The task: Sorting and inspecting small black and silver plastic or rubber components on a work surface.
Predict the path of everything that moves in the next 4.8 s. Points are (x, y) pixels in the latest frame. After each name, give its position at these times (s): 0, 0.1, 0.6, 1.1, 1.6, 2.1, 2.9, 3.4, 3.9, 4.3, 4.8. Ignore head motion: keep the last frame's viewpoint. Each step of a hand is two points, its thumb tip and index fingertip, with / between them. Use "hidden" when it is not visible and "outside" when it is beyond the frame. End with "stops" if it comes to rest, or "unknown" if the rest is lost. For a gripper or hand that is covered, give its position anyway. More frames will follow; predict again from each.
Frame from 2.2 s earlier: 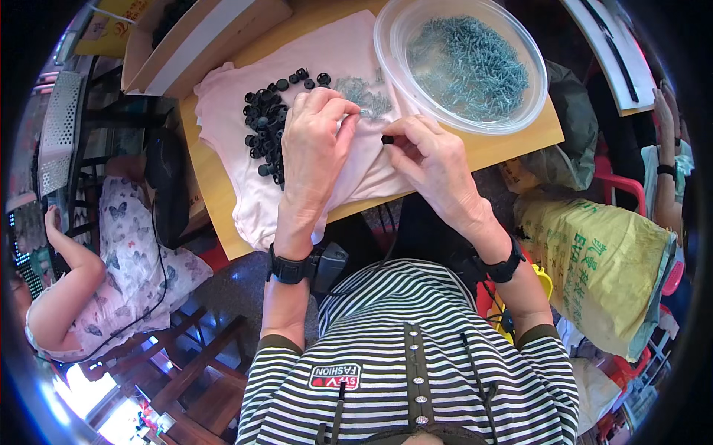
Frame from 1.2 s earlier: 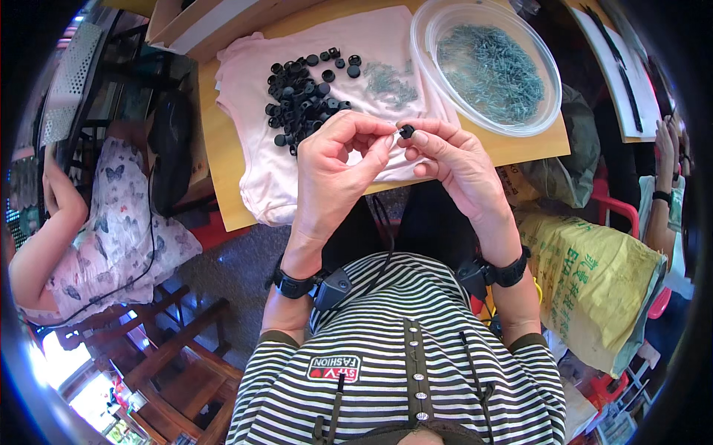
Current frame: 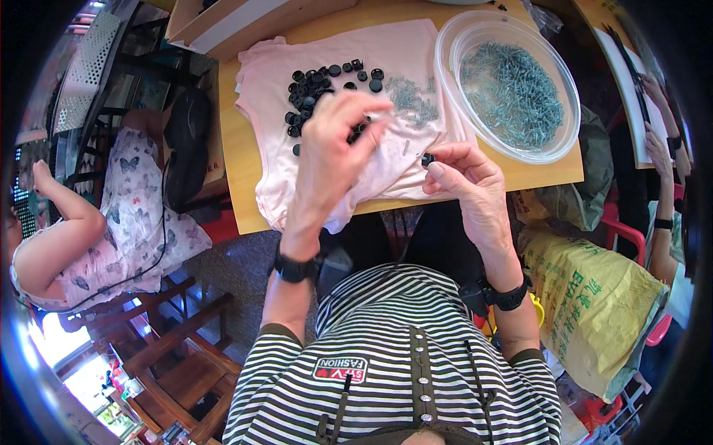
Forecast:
black plastic insert: (428, 160) (423, 163) (421, 160) (419, 155) (425, 171) (412, 177) (415, 171) (416, 166) (408, 130) hidden hidden
black round cap: (375, 86) (375, 86) (376, 86) (389, 162) (391, 180) (395, 180) (407, 180) (409, 173) (399, 133) hidden hidden
small metal spring: (420, 159) (414, 164) (411, 160) (407, 156) (412, 172) hidden hidden hidden hidden hidden hidden
left hand: (386, 127)/(389, 112) (371, 101)/(372, 87) (375, 95)/(371, 78) (383, 173)/(376, 142) (383, 191)/(380, 159) (382, 187)/(376, 156) (397, 190)/(391, 160) (404, 183)/(396, 164) (391, 160)/(387, 138) (310, 157)/(309, 143) (351, 158)/(352, 145)
right hand: (435, 169)/(431, 155) (429, 172)/(427, 157) (428, 170)/(422, 151) (431, 167)/(420, 140) (436, 180)/(426, 155) (415, 195)/(420, 168) (426, 182)/(424, 161) (416, 182)/(419, 151) (412, 144)/(408, 121) outside (372, 73)/(366, 64)

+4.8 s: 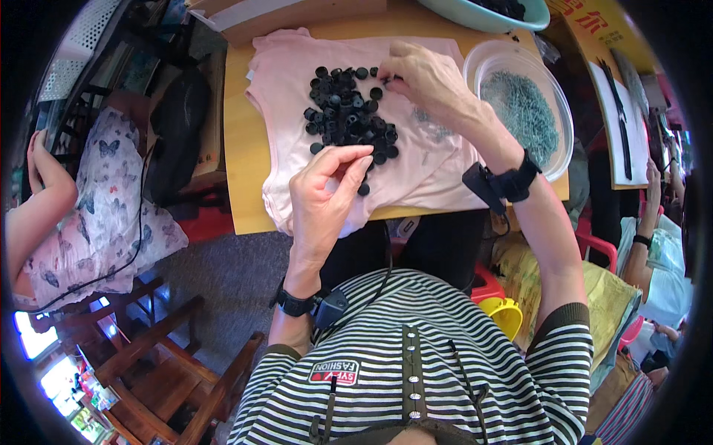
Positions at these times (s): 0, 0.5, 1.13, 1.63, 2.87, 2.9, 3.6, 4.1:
black plastic insert: (385, 78) (433, 157) (439, 158) (438, 180) (438, 174) (438, 173) (441, 170) (458, 183)
black round cap: hidden hidden hidden hidden (360, 111) (359, 108) (401, 165) (411, 178)
small metal spring: hidden hidden (421, 160) (426, 173) (423, 174) (424, 173) (423, 166) (438, 177)
left hand: (367, 162)/(368, 149) (415, 155)/(414, 147) (416, 167)/(413, 160) (418, 184)/(412, 170) (365, 116)/(363, 103) (363, 114)/(362, 102) (395, 179)/(391, 150) (405, 194)/(403, 161)
right hand: (388, 81)/(384, 71) (436, 165)/(434, 152) (436, 166)/(436, 151) (448, 180)/(429, 167) (444, 177)/(432, 165) (443, 177)/(432, 166) (445, 174)/(431, 157) (460, 190)/(452, 164)

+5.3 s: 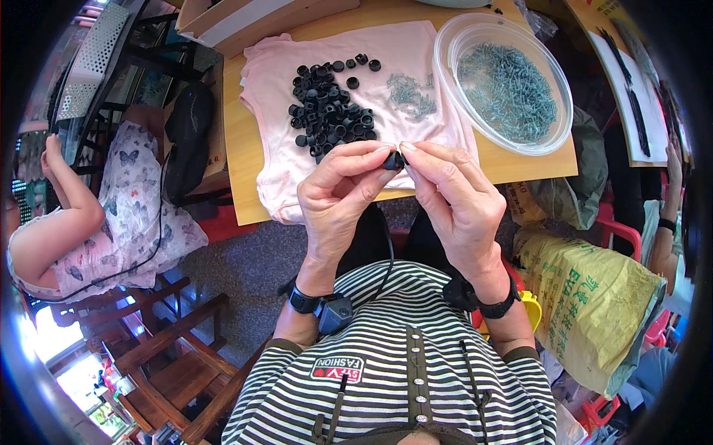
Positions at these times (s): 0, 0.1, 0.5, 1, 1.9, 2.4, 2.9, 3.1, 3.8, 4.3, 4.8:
black round cap: (393, 161) (395, 162) (400, 158) (404, 151) hidden hidden hidden hidden hidden hidden hidden
black plastic insert: (350, 63) (350, 63) (350, 63) (350, 63) (350, 63) (355, 58) (416, 137) (418, 139) (402, 145) (412, 146) (416, 149)
left hand: (387, 177)/(384, 152) (388, 178)/(386, 156) (394, 175)/(388, 154) (401, 167)/(393, 152) (321, 132)/(321, 124) (355, 141)/(351, 128) (388, 106)/(382, 100) (385, 109)/(379, 105) (385, 156)/(382, 147) (383, 155)/(381, 148) (386, 152)/(388, 137)
right hand: (416, 172)/(411, 148) (416, 175)/(413, 148) (408, 176)/(412, 140) (410, 161)/(413, 139) (376, 44)/(371, 32) (367, 61)/(365, 51) (425, 150)/(420, 136) (425, 152)/(423, 140) (405, 153)/(405, 143) (418, 157)/(418, 142) (426, 158)/(415, 144)

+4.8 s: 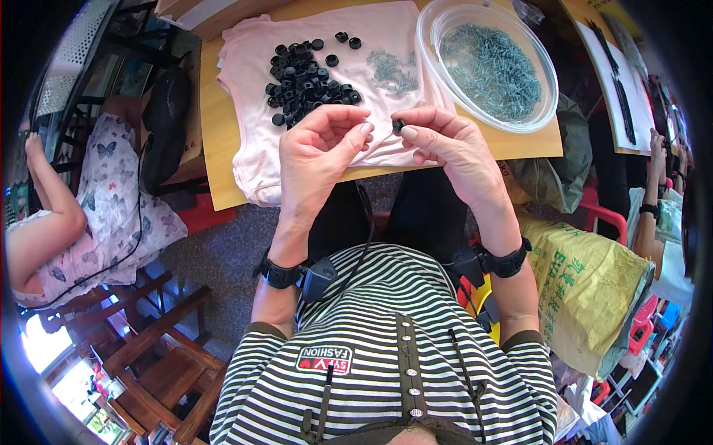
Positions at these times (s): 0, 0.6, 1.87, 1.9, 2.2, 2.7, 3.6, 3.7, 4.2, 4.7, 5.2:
black plastic insert: (398, 126) (384, 134) (361, 145) (361, 143) (380, 128) (421, 124) (388, 131) (386, 132) (390, 129) (387, 127) (393, 127)
black round cap: (278, 119) (278, 119) (278, 123) (280, 123) (337, 137) (383, 128) (376, 130) (375, 130) (381, 133) (379, 131) (384, 125)
small metal spring: (371, 120) (374, 131) (352, 146) (352, 146) (367, 133) (405, 128) hidden hidden hidden hidden hidden
left hand: (367, 130)/(368, 114) (367, 143)/(359, 133) (285, 131)/(277, 114) (284, 132)/(276, 114) (331, 154)/(321, 123) (373, 145)/(371, 112) (364, 147)/(361, 119) (364, 148)/(361, 120) (375, 151)/(371, 121) (376, 148)/(366, 131) (383, 144)/(376, 130)
right hand: (407, 136)/(396, 121) (401, 136)/(380, 126) (368, 150)/(360, 137) (368, 152)/(361, 137) (391, 134)/(377, 115) (438, 130)/(413, 116) (398, 147)/(400, 120) (401, 144)/(395, 118) (399, 141)/(395, 118) (393, 144)/(390, 112) (396, 141)/(395, 121)

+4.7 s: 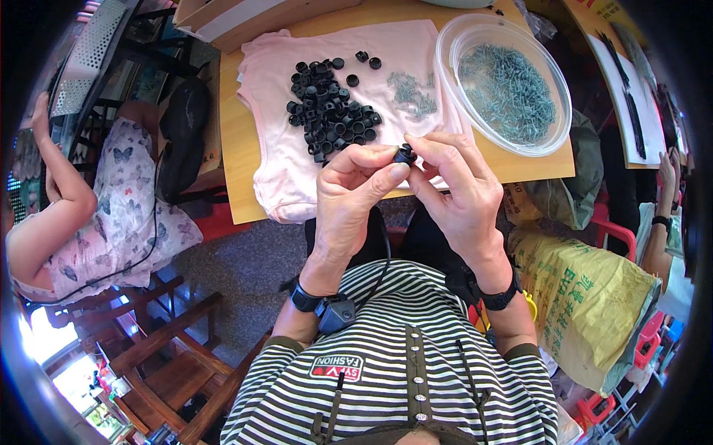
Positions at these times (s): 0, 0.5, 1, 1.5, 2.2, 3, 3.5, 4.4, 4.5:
black plastic insert: (408, 151) (414, 151) outside hidden hidden hidden hidden hidden hidden
black round cap: (401, 157) (408, 153) outside hidden hidden hidden hidden hidden hidden
black plastic insert: hidden hidden hidden hidden (411, 143) (403, 152) (400, 166) (377, 152) (376, 150)
small metal spring: hidden hidden hidden hidden hidden (394, 161) (385, 160) (369, 157) (368, 154)
left hand: (397, 172)/(388, 156) (403, 168)/(398, 154) (311, 132)/(302, 124) (317, 131)/(304, 118) (374, 162)/(371, 140) (389, 169)/(383, 162) (388, 177)/(381, 170) (303, 148)/(296, 134) (304, 149)/(296, 136)
right hand: (414, 168)/(412, 138) (416, 165)/(416, 146) outside (412, 66)/(407, 47) (414, 155)/(411, 143) (419, 154)/(402, 147) (405, 171)/(398, 162) (382, 159)/(376, 142) (384, 159)/(376, 143)

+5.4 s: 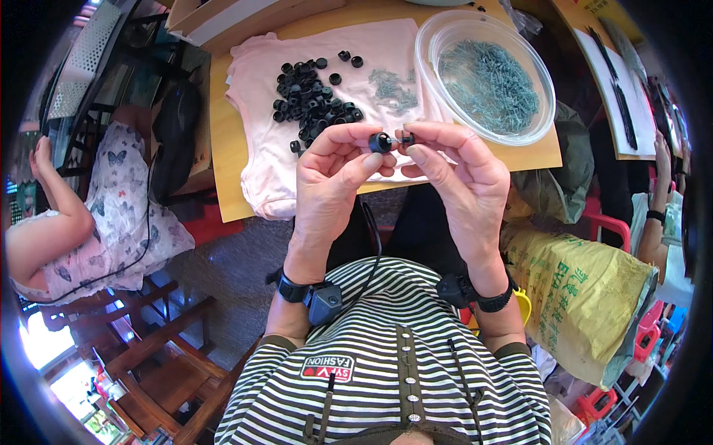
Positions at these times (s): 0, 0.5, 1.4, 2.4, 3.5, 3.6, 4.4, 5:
black round cap: (380, 142) (383, 144) (397, 145) (391, 143) hidden hidden hidden hidden
black plastic insert: hidden hidden hidden hidden hidden hidden (358, 103) (400, 135)
left hand: (371, 158)/(370, 127) (372, 159)/(370, 128) (388, 163)/(387, 133) (388, 158)/(384, 140) (304, 158)/(304, 148) (305, 159)/(304, 148) (333, 141)/(328, 133) (369, 131)/(364, 123)
right hand: (414, 154)/(412, 129) (405, 159)/(405, 136) (413, 154)/(409, 129) (403, 156)/(398, 130) (363, 94)/(360, 85) (356, 106)/(352, 93) (368, 111)/(368, 99) (404, 143)/(405, 132)

